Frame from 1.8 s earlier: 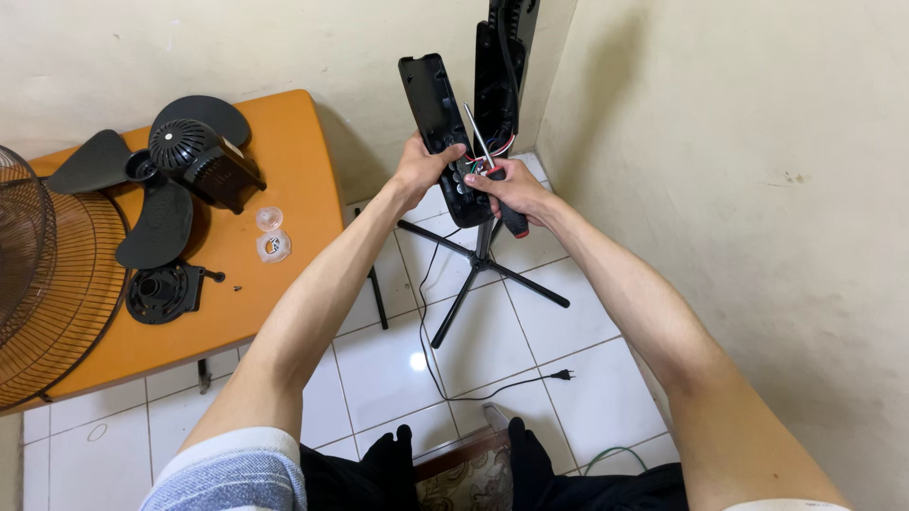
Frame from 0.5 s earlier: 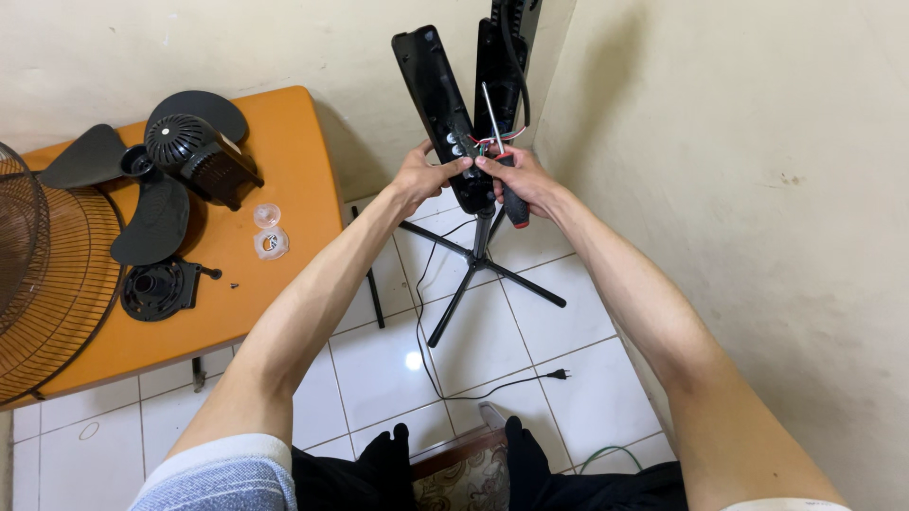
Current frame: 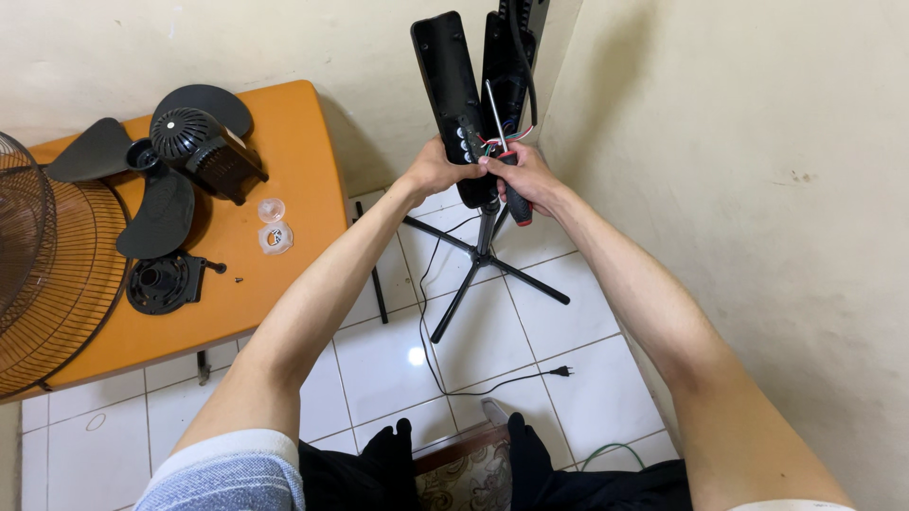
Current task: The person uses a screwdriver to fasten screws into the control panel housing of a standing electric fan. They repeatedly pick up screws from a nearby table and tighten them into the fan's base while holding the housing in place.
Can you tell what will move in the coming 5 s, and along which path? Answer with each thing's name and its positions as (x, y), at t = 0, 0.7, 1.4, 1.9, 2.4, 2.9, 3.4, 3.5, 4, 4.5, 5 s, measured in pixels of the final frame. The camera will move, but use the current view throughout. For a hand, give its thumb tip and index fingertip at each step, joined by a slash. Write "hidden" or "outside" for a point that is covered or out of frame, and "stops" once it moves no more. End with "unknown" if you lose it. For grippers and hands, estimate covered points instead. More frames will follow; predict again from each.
red and black screwdriver: (508, 158) (507, 153) (502, 159) (500, 165) (512, 129) (494, 131) (477, 145) (476, 145) (486, 144) (486, 150) (468, 145)
black control panel cover: (454, 109) (454, 106) (453, 108) (442, 114) (434, 140) (432, 139) (428, 150) (431, 155) (437, 166) (452, 165) (451, 164)
left hand: (486, 172)/(474, 144) (460, 132)/(462, 130) (469, 131)/(454, 118) (459, 133)/(447, 129) (455, 152)/(449, 150) (457, 152)/(453, 154) (439, 155)/(446, 163) (441, 159)/(442, 163) (435, 171)/(438, 181) (462, 209)/(438, 206) (436, 197)/(422, 156)
right hand: (481, 159)/(485, 157) (478, 155)/(482, 149) (472, 163)/(481, 148) (471, 167)/(482, 170) (503, 153)/(510, 144) (488, 164)/(493, 132) (478, 170)/(481, 141) (481, 172)/(480, 143) (489, 170)/(490, 143) (494, 172)/(491, 144) (475, 168)/(481, 142)

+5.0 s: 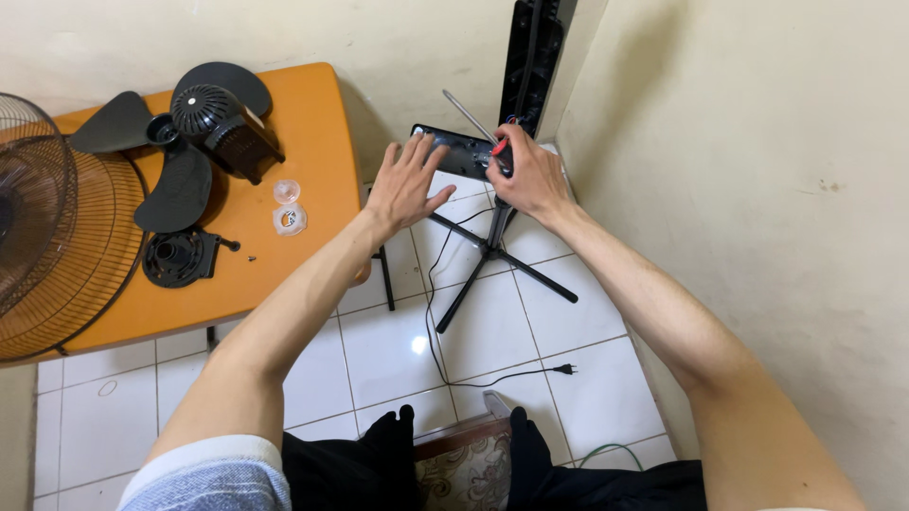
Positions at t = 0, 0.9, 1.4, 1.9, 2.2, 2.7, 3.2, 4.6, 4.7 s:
red and black screwdriver: (489, 136) (335, 155) (326, 170) (336, 160) (327, 166) (329, 159) (330, 159) (381, 139) (395, 144)
translucent plastic ring nut: (290, 219) (290, 219) (295, 192) (261, 180) (265, 189) (258, 200) (249, 212) stops
left hand: (453, 187)/(441, 145) (309, 203)/(305, 191) (326, 222)/(318, 191) (304, 208)/(284, 185) (297, 218)/(286, 202) (308, 212)/(304, 204) (320, 214)/(318, 206) (321, 132)/(327, 141) (320, 110)/(333, 124)
right hand: (495, 160)/(502, 133) (353, 183)/(346, 158) (343, 195)/(336, 169) (347, 189)/(344, 166) (343, 192)/(337, 165) (342, 190)/(339, 162) (343, 189)/(340, 161) (388, 175)/(388, 143) (399, 179)/(401, 147)

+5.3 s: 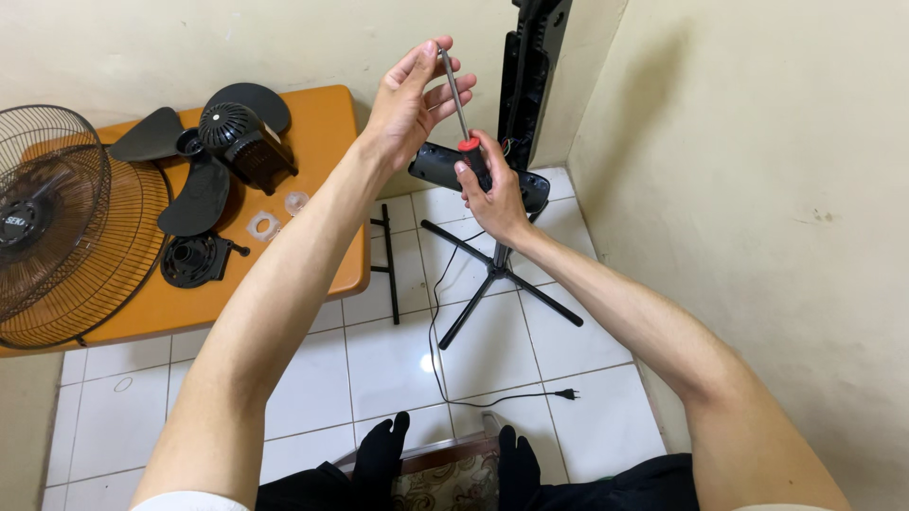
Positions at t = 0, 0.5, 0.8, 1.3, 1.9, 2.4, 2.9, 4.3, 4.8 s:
red and black screwdriver: (464, 132) (465, 133) (466, 135) (519, 125) (509, 149) (524, 152) (517, 155) (518, 150) (521, 148)
black control panel cover: (477, 175) (477, 175) (477, 175) (491, 173) (473, 159) (457, 114) (463, 117) (454, 110) (460, 109)
small silver screw: (440, 50) (431, 52) (429, 52) (477, 57) (462, 101) (472, 127) (469, 129) (461, 122) (465, 120)
left hand: (427, 46)/(449, 44) (418, 48)/(439, 43) (422, 50)/(442, 51) (452, 146)/(423, 172) (486, 161)/(468, 157) (475, 137)/(456, 111) (479, 137)/(461, 112) (470, 129)/(449, 100) (471, 129)/(451, 88)
right hand: (457, 167)/(468, 131) (461, 167)/(470, 127) (464, 169)/(472, 130) (528, 165)/(529, 123) (523, 182)/(526, 143) (553, 179)/(536, 150) (546, 180)/(530, 148) (535, 171)/(538, 157) (536, 167)/(542, 157)

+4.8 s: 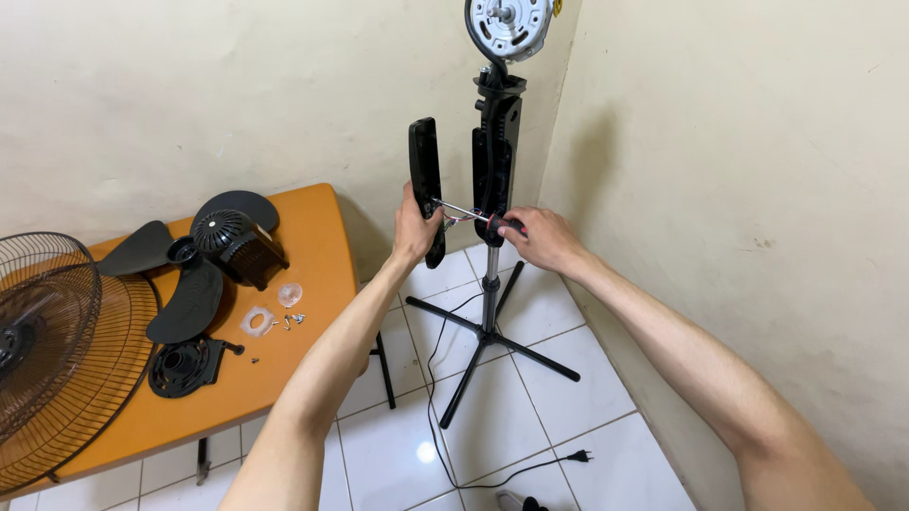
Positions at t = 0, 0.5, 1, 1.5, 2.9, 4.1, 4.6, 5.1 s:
black control panel cover: (428, 192) (428, 191) (429, 188) (429, 190) (428, 193) (431, 227) stops
small silver screw: (433, 200) (435, 199) (436, 199) (436, 201) (434, 203) (443, 236) (437, 231) (437, 232)
left hand: (439, 207)/(417, 175) (439, 208)/(418, 174) (442, 208)/(420, 176) (440, 210)/(421, 179) (439, 211)/(420, 182) (459, 243)/(449, 234) (453, 241)/(434, 223) (450, 240)/(436, 224)

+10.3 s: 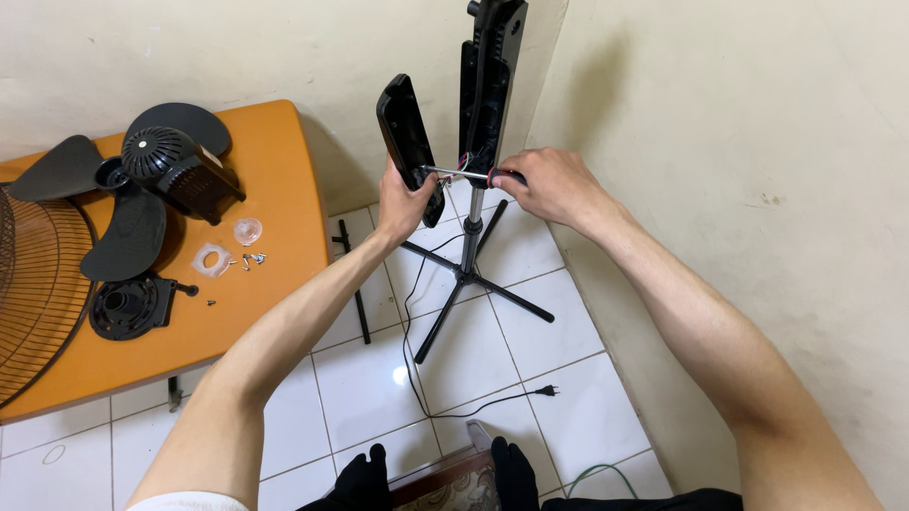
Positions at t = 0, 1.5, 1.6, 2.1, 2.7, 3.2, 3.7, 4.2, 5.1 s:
red and black screwdriver: (483, 176) (488, 165) (488, 165) (480, 167) (473, 170) (484, 179) (487, 156) (482, 161) (485, 164)
black control panel cover: (411, 150) (425, 131) stops
small silver screw: (425, 168) (428, 148) stops
left hand: (433, 175)/(412, 148) (437, 158)/(418, 106) (435, 158)/(418, 109) (435, 157)/(419, 114) (438, 155)/(422, 108) (437, 153)/(419, 101) (433, 154)/(413, 101) (426, 148)/(411, 95) (437, 155)/(413, 100)
right hand: (496, 187)/(503, 179) (502, 181)/(510, 174) (497, 175)/(506, 168) (493, 180)/(499, 176) (475, 195)/(495, 172) (489, 192)/(502, 190) (506, 179)/(512, 152) (499, 181)/(503, 167) (505, 186)/(511, 163)

